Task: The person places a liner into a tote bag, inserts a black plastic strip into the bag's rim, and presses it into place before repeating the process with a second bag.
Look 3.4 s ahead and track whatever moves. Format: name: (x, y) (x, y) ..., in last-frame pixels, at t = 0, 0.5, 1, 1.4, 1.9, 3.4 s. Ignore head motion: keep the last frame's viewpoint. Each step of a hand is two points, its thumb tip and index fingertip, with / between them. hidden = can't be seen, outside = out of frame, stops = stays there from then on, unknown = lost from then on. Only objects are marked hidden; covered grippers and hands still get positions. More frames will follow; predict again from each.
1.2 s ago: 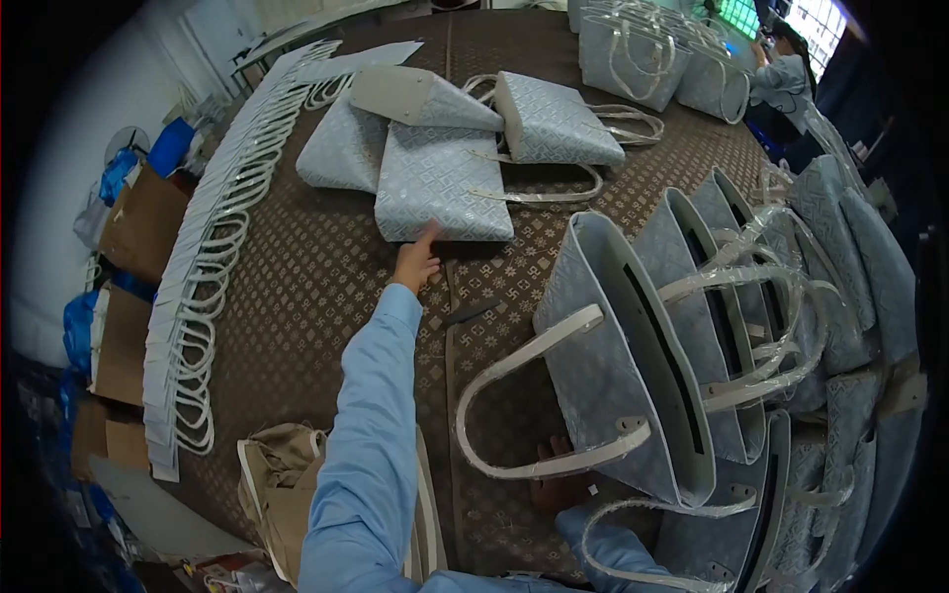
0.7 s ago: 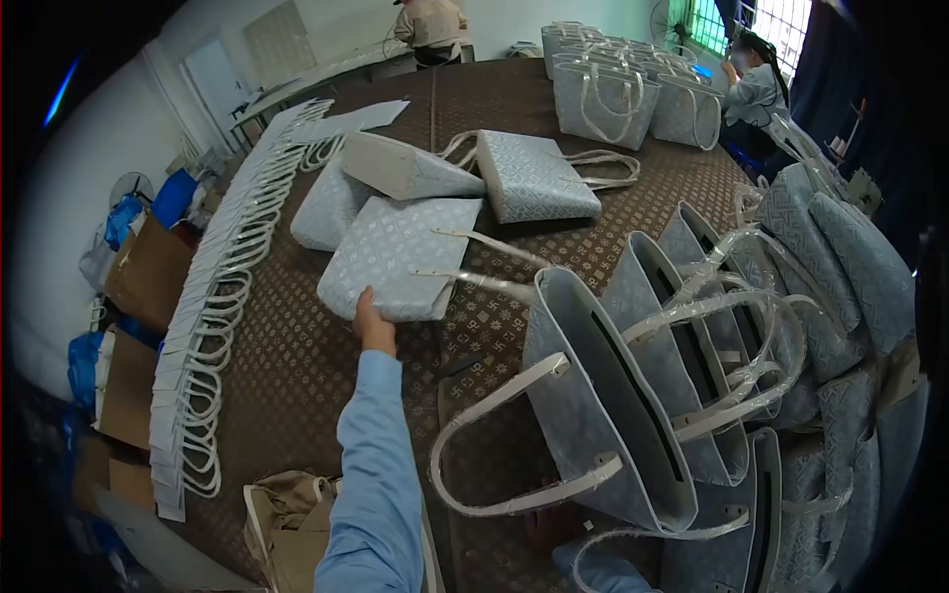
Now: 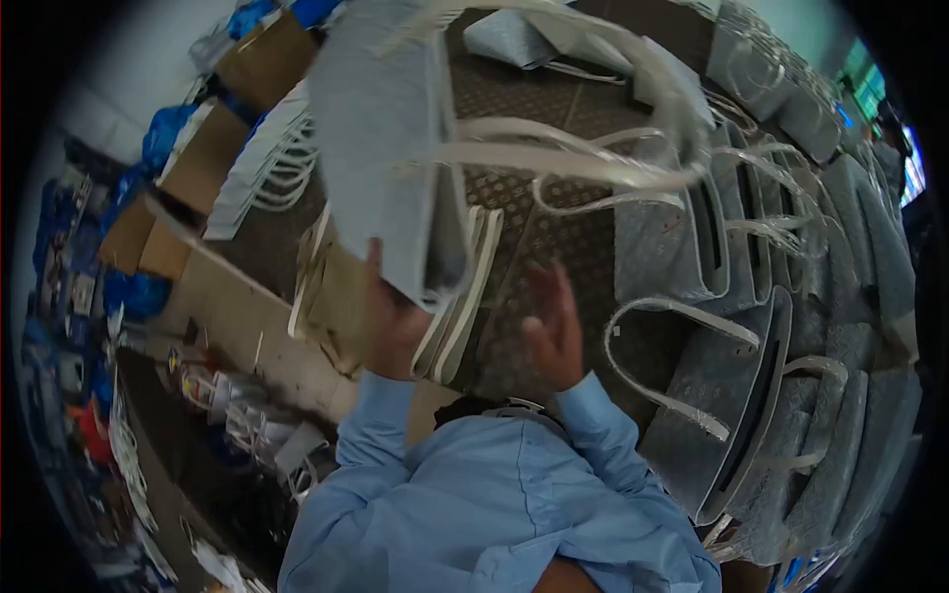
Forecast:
light gray patterned tote bag with white handles: (389, 148) (550, 305) (561, 279) (565, 278) (562, 289) hidden
left hand: (375, 243)/(407, 220) (516, 383)/(502, 365) (604, 373)/(610, 323) (439, 302)/(461, 303) (461, 317)/(509, 329) (213, 402)/(222, 401)
right hand: (523, 330)/(552, 267) (624, 313)/(603, 311) (631, 308)/(614, 295) (684, 337)/(670, 316) (652, 325)/(633, 308) (229, 295)/(236, 290)

